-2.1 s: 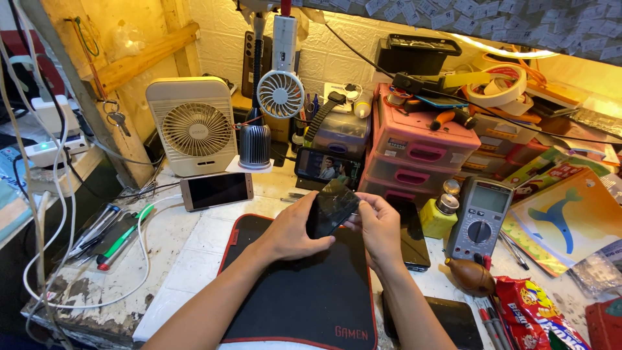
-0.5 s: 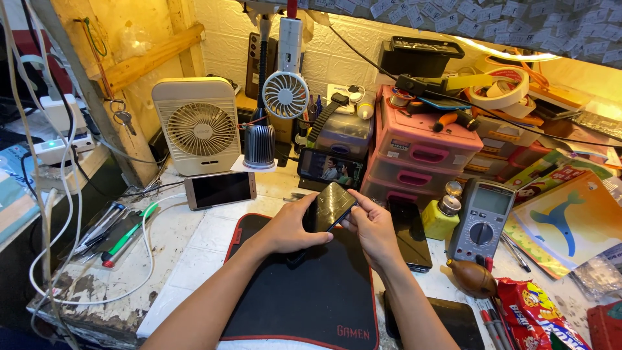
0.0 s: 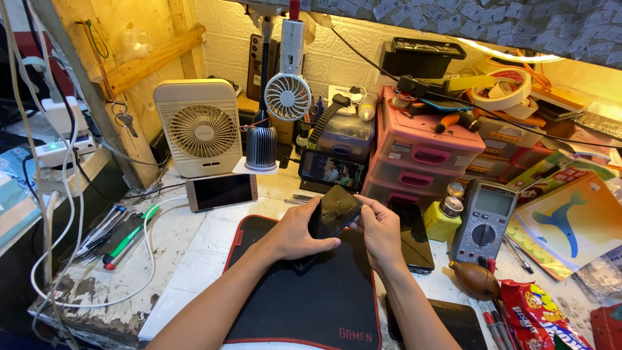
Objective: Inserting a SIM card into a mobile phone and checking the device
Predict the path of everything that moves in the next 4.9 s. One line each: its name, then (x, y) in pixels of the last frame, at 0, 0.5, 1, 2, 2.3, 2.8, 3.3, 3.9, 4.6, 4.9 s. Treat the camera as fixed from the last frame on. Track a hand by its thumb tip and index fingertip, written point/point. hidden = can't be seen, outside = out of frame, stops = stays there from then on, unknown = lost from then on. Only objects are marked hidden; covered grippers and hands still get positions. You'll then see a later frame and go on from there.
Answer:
black smartphone with blue edges: (330, 216) (330, 218) (331, 222) (305, 199) (303, 200) (303, 201) stops
left hand: (341, 244)/(328, 201) (340, 246)/(328, 200) (339, 251)/(335, 202) (297, 176)/(286, 177) (294, 175)/(298, 185) (300, 178)/(291, 177) (301, 179)/(287, 177) (301, 179)/(290, 183) (306, 185)/(294, 182) (309, 181)/(284, 181)
right hand: (362, 209)/(354, 196) (359, 216)/(352, 202) (359, 206)/(349, 202) (317, 231)/(322, 201) (323, 229)/(320, 202) (324, 229)/(321, 200) (327, 228)/(325, 198) (328, 225)/(326, 199) (332, 222)/(331, 207) (334, 222)/(327, 202)

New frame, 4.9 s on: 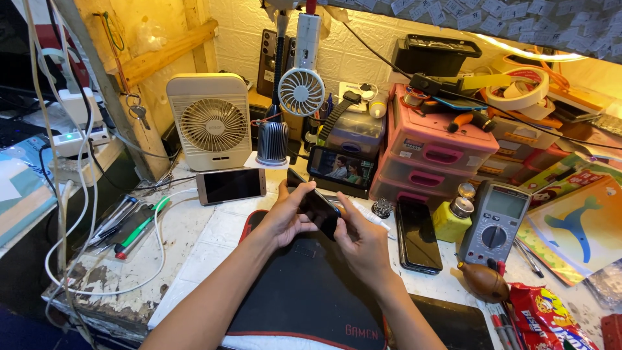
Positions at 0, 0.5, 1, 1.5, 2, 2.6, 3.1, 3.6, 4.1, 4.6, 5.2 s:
left hand: (317, 181)/(292, 179) (317, 183)/(288, 179) (319, 185)/(286, 180) (312, 186)/(289, 170) (322, 199)/(297, 163) (324, 204)/(298, 159) (326, 204)/(301, 158) (325, 199)/(304, 161) (317, 196)/(310, 161) (326, 232)/(320, 170) (340, 232)/(320, 170)
right hand: (341, 222)/(335, 202) (340, 223)/(332, 206) (344, 223)/(336, 210) (334, 229)/(327, 215) (329, 233)/(322, 222) (329, 226)/(326, 225) (328, 226)/(324, 226) (334, 226)/(333, 230) (331, 228)/(331, 232) (336, 228)/(337, 205) (339, 226)/(340, 202)

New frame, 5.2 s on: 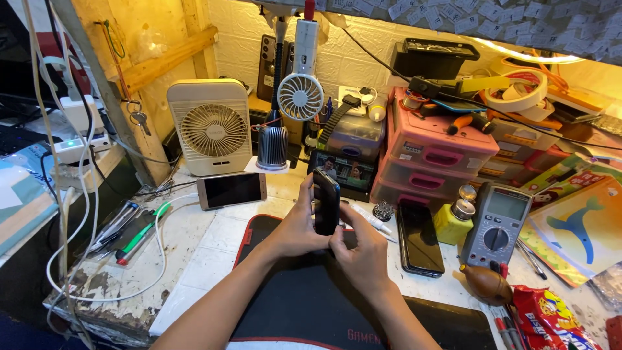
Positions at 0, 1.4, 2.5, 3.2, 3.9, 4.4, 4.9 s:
black smartphone with blue edges: (326, 208) (343, 224) (343, 224) (339, 227) (335, 232) stops
left hand: (340, 235)/(319, 173) (356, 262)/(343, 189) (354, 261)/(343, 188) (325, 247)/(353, 193) (340, 259)/(346, 198) (340, 262)/(347, 203) (342, 263)/(344, 207)
right hand: (339, 228)/(340, 205) (359, 223)/(361, 210) (364, 226)/(359, 206) (372, 237)/(363, 208) (362, 225)/(355, 209) (359, 224)/(353, 214) (358, 227)/(349, 215)

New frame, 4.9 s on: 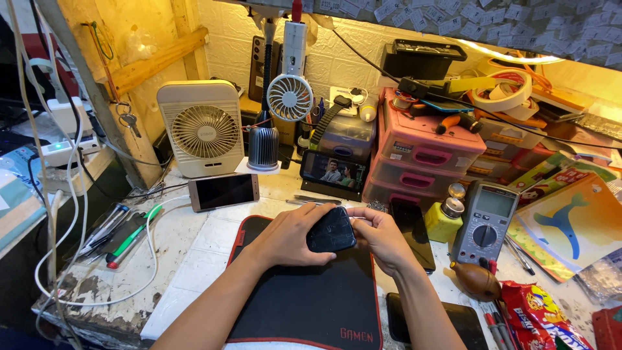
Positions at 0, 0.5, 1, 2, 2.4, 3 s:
black smartphone with blue edges: (326, 233) (329, 238) (330, 244) (333, 249) (332, 245) (304, 243)
left hand: (333, 260)/(336, 205) (342, 263)/(338, 214) (342, 270)/(341, 225) (346, 274)/(353, 234) (346, 266)/(351, 233) (322, 200)/(332, 189)
right hand: (350, 224)/(341, 213) (347, 227)/(335, 223) (345, 230)/(334, 225) (353, 231)/(351, 225) (353, 230)/(349, 226) (323, 225)/(333, 190)

